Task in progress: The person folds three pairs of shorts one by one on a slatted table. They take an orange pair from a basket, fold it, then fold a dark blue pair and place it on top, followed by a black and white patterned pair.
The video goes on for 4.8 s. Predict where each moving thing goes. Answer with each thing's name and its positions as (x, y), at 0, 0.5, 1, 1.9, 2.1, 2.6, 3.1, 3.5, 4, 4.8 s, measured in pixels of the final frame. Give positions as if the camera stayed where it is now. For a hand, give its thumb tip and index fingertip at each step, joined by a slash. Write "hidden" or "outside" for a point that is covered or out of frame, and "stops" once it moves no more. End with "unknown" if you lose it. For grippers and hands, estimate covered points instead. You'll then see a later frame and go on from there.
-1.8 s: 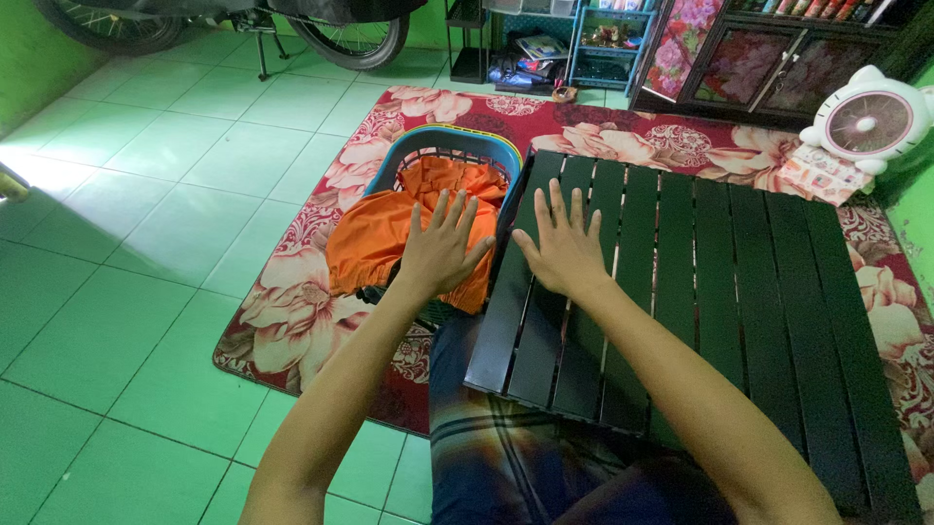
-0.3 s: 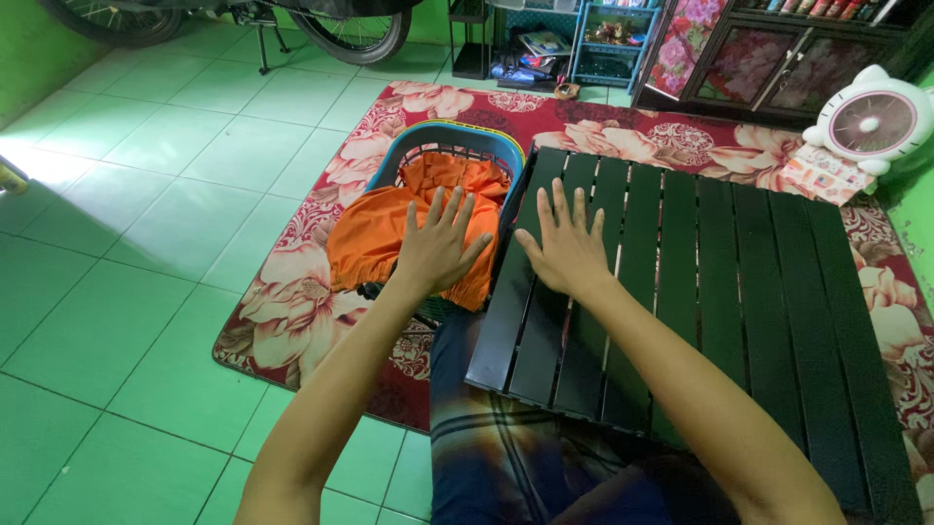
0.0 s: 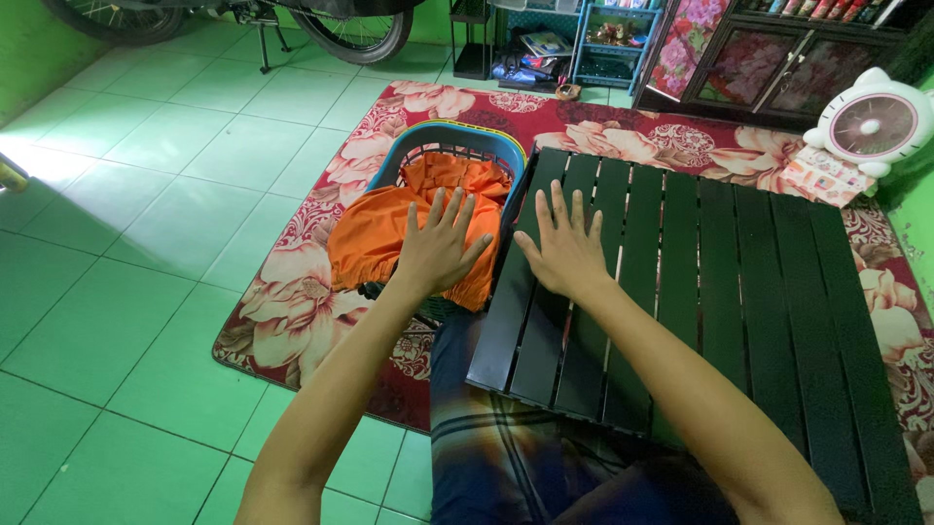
orange shorts with black stripe: (398, 223) (398, 223) (407, 216) (435, 193) (442, 175) (486, 50) (682, 136) (713, 167) (675, 222) (649, 248)
left hand: (487, 239)/(467, 194) (462, 252)/(448, 237) (439, 270)/(423, 253) (334, 236)/(331, 222) (335, 168)/(351, 173) outside (543, 127)/(550, 115) (552, 167)/(563, 149) (552, 247)/(541, 231) (519, 314)/(530, 280)
right hand: (518, 236)/(543, 191) (501, 257)/(516, 222) (465, 293)/(459, 268) (510, 179)/(520, 171) (535, 153)/(537, 148) (659, 20)/(643, 31) (830, 123)/(821, 115) (861, 159)/(857, 139) (791, 304)/(802, 281) (759, 352)/(768, 324)

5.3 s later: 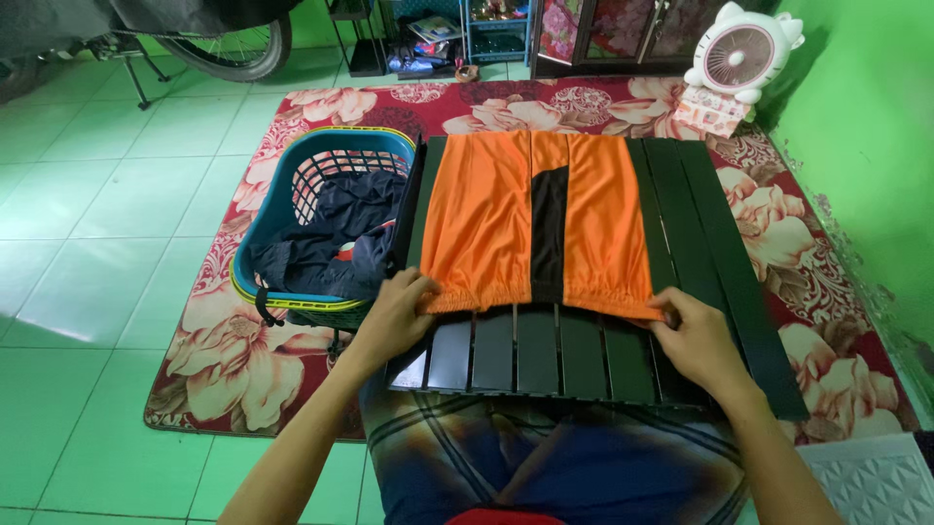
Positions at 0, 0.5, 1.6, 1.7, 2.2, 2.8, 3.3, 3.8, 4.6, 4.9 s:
orange shorts with black stripe: (537, 222) (534, 244) (536, 232) (535, 231) (534, 233) (532, 243) (535, 253) (537, 250) stops
left hand: (428, 316)/(436, 293) (439, 379)/(429, 352) (430, 289)/(424, 274) (430, 270)/(425, 264) (435, 242)/(432, 232) (491, 136)/(467, 121) (470, 133)/(465, 135) (496, 143)/(492, 113) (488, 162)/(495, 136) (494, 165)/(501, 142)
right hand: (654, 321)/(655, 303) (666, 366)/(666, 352) (679, 282)/(669, 288) (671, 269)/(664, 278) (638, 239)/(640, 233) (564, 144)/(581, 117) (590, 145)/(595, 133) (565, 138)/(563, 113) (559, 164)/(564, 132) (565, 166)/(560, 131)

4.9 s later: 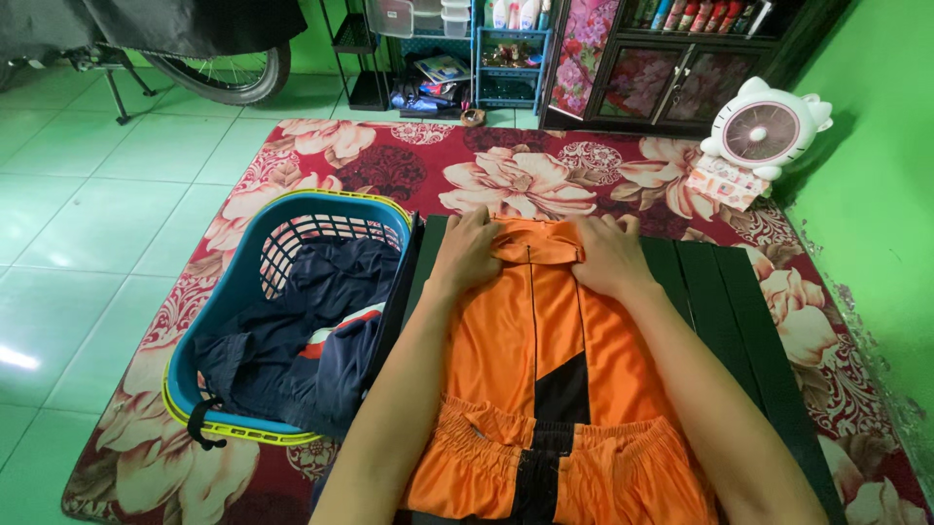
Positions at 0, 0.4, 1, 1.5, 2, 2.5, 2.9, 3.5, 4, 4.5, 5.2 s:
left hand: (494, 256)/(504, 230) (505, 254)/(505, 235) (488, 323)/(486, 292) (478, 261)/(465, 265) (481, 250)/(485, 224) (469, 219)/(457, 210) (458, 255)/(468, 235) (458, 302)/(466, 287) (455, 182)/(446, 163) (453, 224)/(439, 219) (458, 206)/(443, 195)
right hand: (579, 262)/(575, 221) (592, 283)/(596, 267) (592, 318)/(589, 290) (591, 236)/(595, 230) (589, 236)/(586, 208) (586, 223)/(599, 213) (606, 244)/(604, 230) (614, 328)/(608, 316) (622, 192)/(636, 172) (594, 237)/(614, 212) (595, 241)/(616, 220)

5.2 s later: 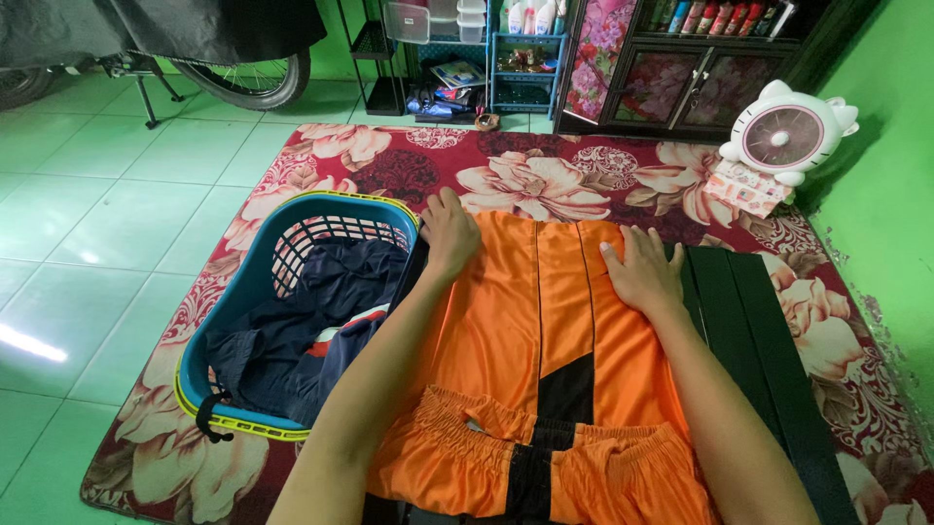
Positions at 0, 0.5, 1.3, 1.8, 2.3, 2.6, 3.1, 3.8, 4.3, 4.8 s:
left hand: (467, 210)/(453, 200) (488, 198)/(483, 208) (477, 248)/(456, 245) (460, 270)/(440, 271) (457, 258)/(439, 257) (473, 236)/(465, 236) (465, 241)/(451, 233) (467, 232)/(444, 224) (466, 209)/(457, 210) (472, 201)/(456, 200)

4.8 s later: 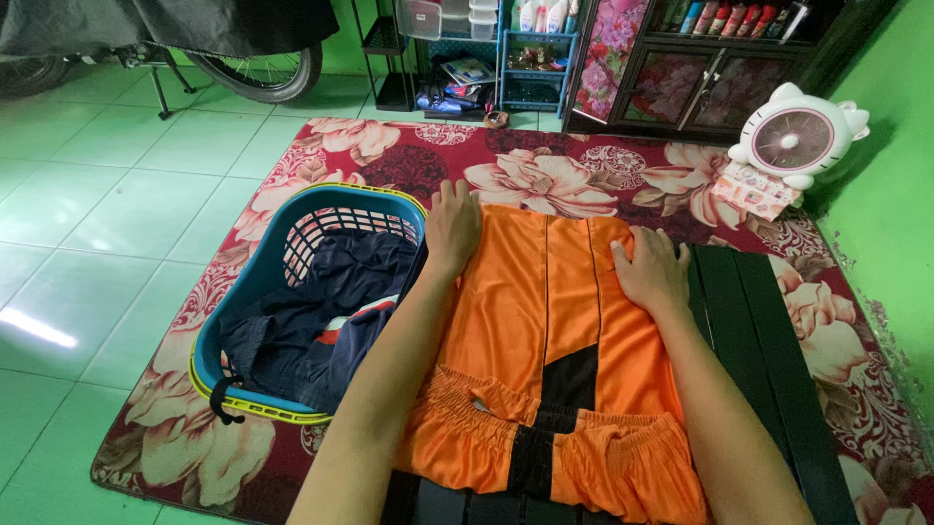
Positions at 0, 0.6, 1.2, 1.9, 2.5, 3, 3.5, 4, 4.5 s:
orange shorts with black stripe: (550, 362) (551, 356) (545, 354) (537, 361) (538, 427) (549, 387) (553, 324) stops
left hand: (480, 193)/(465, 192) (480, 208)/(463, 209) (473, 287)/(454, 273) (433, 425)/(425, 387) outside (424, 331)/(417, 315) (471, 223)/(453, 221) (516, 254)/(505, 233) (532, 277)/(536, 243)
right hand: (614, 245)/(634, 229) (630, 245)/(649, 222) (660, 258)/(666, 253) (630, 460)/(657, 432) outside (720, 395)/(699, 382) (660, 257)/(666, 265) (617, 267)/(624, 250) (586, 286)/(593, 246)

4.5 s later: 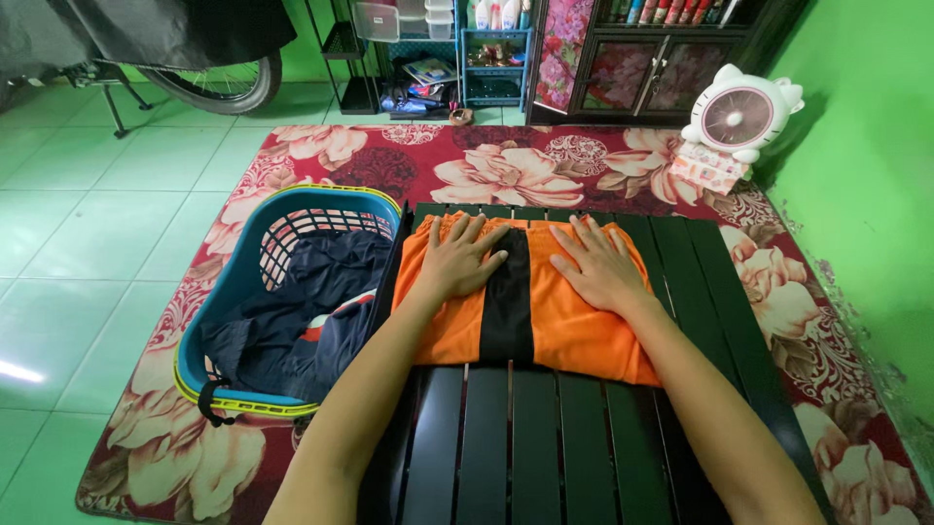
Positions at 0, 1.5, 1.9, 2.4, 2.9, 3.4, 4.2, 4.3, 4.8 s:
orange shorts with black stripe: (525, 299) (500, 297) (509, 296) (517, 272) (573, 300) (593, 179) (554, 345) stops
left hand: (504, 257)/(505, 224) (559, 269)/(585, 225) (538, 239)/(553, 230) (479, 190)/(481, 186) (454, 192)/(450, 165) (466, 176)/(470, 153) (457, 431)/(475, 397) (460, 435)/(488, 390) (458, 437)/(487, 396)
right hand: (556, 261)/(559, 222) (565, 286)/(572, 244) (556, 293)/(593, 255) (619, 281)/(624, 257) (740, 176)/(742, 153) (731, 211)/(721, 163) (611, 453)/(619, 402) (576, 376)/(580, 332) (527, 268)/(530, 237)

